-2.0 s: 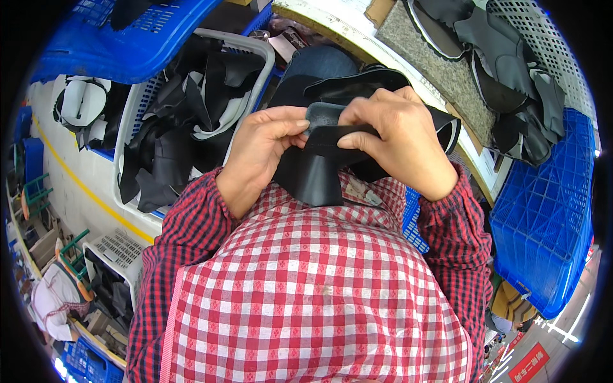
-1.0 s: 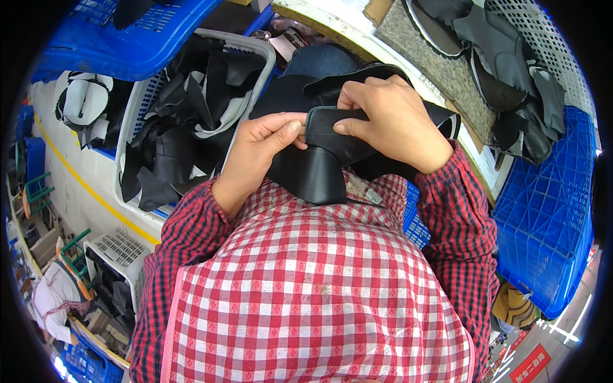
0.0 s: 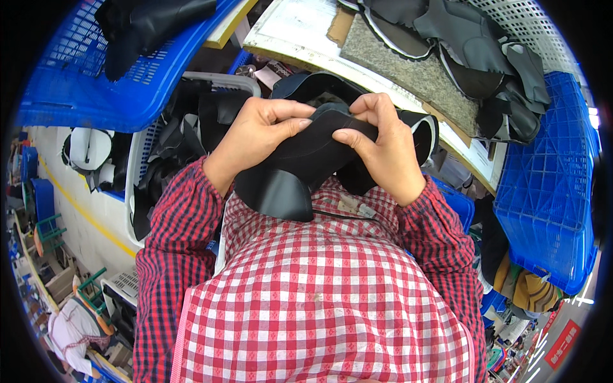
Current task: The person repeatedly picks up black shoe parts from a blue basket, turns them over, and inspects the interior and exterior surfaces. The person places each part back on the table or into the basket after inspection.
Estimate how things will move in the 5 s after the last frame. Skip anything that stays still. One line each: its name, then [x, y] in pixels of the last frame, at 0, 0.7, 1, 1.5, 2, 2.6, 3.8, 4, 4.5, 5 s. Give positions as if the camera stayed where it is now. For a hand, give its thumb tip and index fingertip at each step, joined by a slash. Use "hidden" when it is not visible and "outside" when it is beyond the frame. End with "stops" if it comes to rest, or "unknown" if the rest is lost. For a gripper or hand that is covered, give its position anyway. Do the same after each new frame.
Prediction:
black leather boot upper: [306, 148] [310, 148] [310, 150] [312, 155] [330, 148] [307, 164] [325, 156] [327, 157] [330, 163] [329, 165]
left hand: [306, 124]/[318, 117] [300, 131]/[313, 121] [301, 134]/[315, 127] [310, 151]/[303, 146] [330, 159]/[331, 150] [323, 139]/[321, 144] [319, 167]/[318, 158] [319, 169]/[319, 156] [319, 177]/[326, 152] [322, 161]/[326, 144]
right hand: [334, 134]/[356, 109] [329, 138]/[352, 105] [329, 143]/[344, 126] [335, 132]/[346, 126] [354, 127]/[358, 123] [335, 158]/[357, 134] [346, 155]/[360, 142] [348, 159]/[363, 140] [350, 163]/[359, 127] [346, 157]/[355, 143]

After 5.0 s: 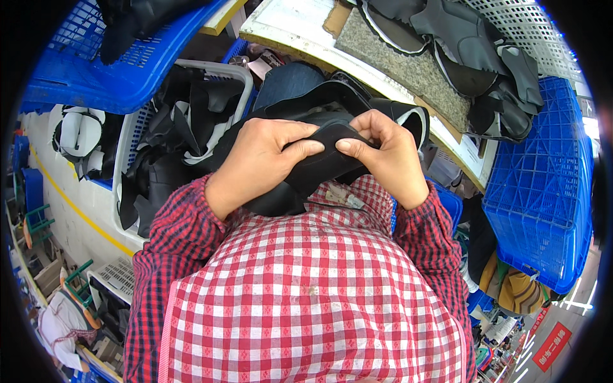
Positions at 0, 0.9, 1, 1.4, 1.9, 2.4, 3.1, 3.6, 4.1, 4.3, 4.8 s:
black leather boot upper: [321, 153] [312, 148] [312, 148] [311, 150] [312, 148] [311, 146] [316, 143] [307, 140] [310, 136] [248, 72] outside
black leather boot upper with gray lining: [410, 123] [410, 123] [410, 123] [410, 123] [410, 123] [410, 123] [410, 123] [410, 123] [410, 123] [410, 123] [384, 149]
left hand: [314, 149]/[318, 132] [310, 128]/[312, 126] [309, 127]/[311, 125] [309, 133]/[312, 129] [307, 135]/[311, 131] [310, 139]/[313, 137] [313, 158]/[305, 153] [287, 143]/[286, 136] [284, 161]/[285, 145] [184, 82]/[179, 63] [350, 65]/[358, 60]
right hand: [339, 146]/[348, 132] [331, 149]/[353, 122] [330, 149]/[352, 122] [329, 150]/[352, 122] [328, 150]/[350, 122] [331, 148]/[349, 140] [335, 141]/[343, 138] [340, 134]/[350, 131] [351, 164]/[366, 151] [416, 123]/[426, 104] [430, 143]/[432, 130]

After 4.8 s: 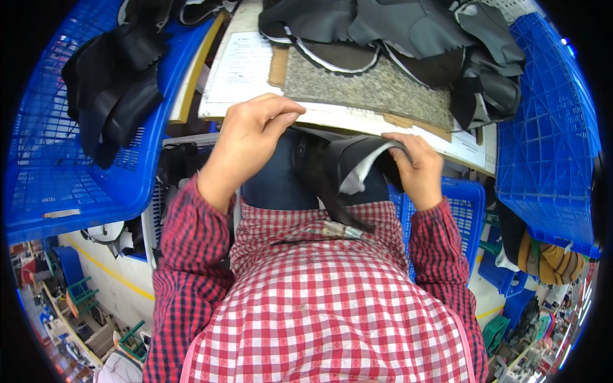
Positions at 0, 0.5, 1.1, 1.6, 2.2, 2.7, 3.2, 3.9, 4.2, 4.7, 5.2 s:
black leather boot upper with gray lining: [350, 172] [373, 125] [325, 66] [310, 62] [290, 85] [335, 80] [322, 111] [329, 87] [331, 77] [291, 117] [339, 70]
left hand: [285, 119]/[292, 110] [331, 192]/[334, 157] [292, 92]/[313, 90] [252, 97]/[268, 77] [232, 84]/[227, 69] [285, 134]/[312, 123] [296, 160]/[310, 138] [305, 114]/[320, 102] [373, 235]/[383, 209] [349, 156]/[377, 128] [349, 120]/[357, 115]
right hand: [393, 149]/[390, 137] [435, 94]/[444, 79] [363, 125]/[371, 97] [372, 28]/[387, 5] [358, 101]/[350, 96] [368, 99]/[355, 72] [360, 144]/[348, 126] [351, 140]/[341, 121] [401, 40]/[388, 33] [344, 125]/[333, 119] [370, 79]/[361, 80]

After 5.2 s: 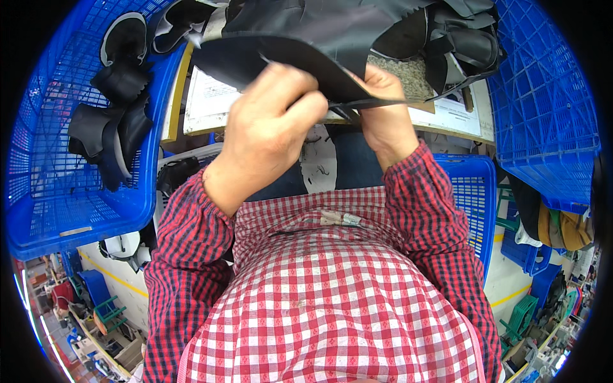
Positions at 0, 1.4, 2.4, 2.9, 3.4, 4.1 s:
black leather boot upper with gray lining: [302, 62] [310, 81] [294, 76] [283, 89] [286, 78] [293, 91]
left hand: [316, 112]/[321, 106] [324, 141]/[325, 127] [311, 158]/[312, 148] [301, 140]/[328, 131] [306, 129]/[327, 113] [283, 138]/[292, 133]
right hand: [333, 63]/[327, 67] [330, 85]/[325, 92] [328, 73]/[323, 77] [322, 71]/[317, 75] [333, 69]/[326, 72] [325, 80]/[318, 83]

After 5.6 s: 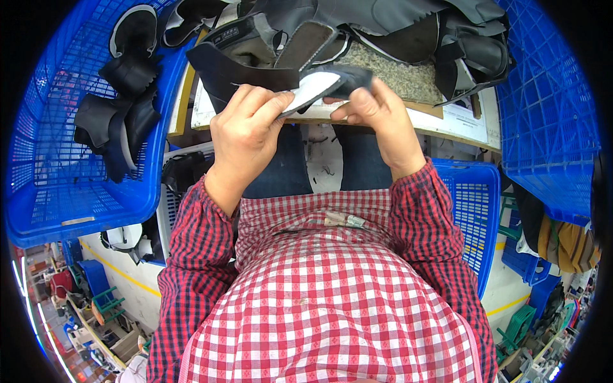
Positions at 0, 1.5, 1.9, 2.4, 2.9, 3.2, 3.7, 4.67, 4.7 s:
black leather boot upper with gray lining: [283, 67] [289, 71] [304, 68] [300, 79] [365, 139] [357, 166] [345, 168] [346, 173] [346, 174]
left hand: [283, 111]/[291, 95] [284, 139]/[282, 126] [282, 118]/[302, 111] [264, 113]/[271, 115] [249, 121]/[268, 124] [328, 164]/[339, 178] [324, 188]/[335, 161] [321, 199]/[334, 185] [321, 200]/[334, 186]
right hand: [356, 88]/[336, 85] [311, 86]/[311, 84] [334, 82]/[326, 78] [328, 91]/[326, 94] [390, 170]/[395, 167] [375, 182]/[375, 180] [356, 197]/[361, 198] [340, 199]/[350, 197] [340, 199]/[351, 197]

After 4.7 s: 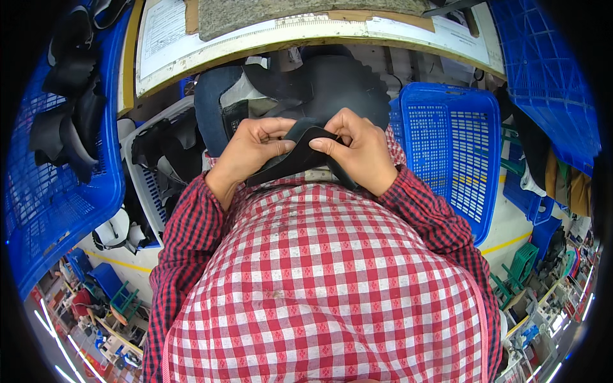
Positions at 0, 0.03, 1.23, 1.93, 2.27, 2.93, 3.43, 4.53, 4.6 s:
black leather boot upper with gray lining: [316, 110] [317, 111] [315, 113] [252, 150] [270, 152] [295, 153] [290, 153] [280, 149] [279, 151]
left hand: [290, 146]/[304, 126] [291, 147]/[304, 128] [304, 140]/[310, 134] [218, 127]/[226, 127] [252, 124]/[256, 116] [261, 126]/[270, 122] [264, 120]/[276, 120] [268, 126]/[256, 114] [267, 126]/[256, 116]
right hand: [313, 144]/[326, 139] [314, 143]/[327, 139] [316, 143]/[322, 142] [275, 137]/[300, 131] [305, 139]/[315, 132] [302, 148]/[303, 140] [298, 144]/[302, 139] [285, 130]/[299, 116] [284, 131]/[300, 116]

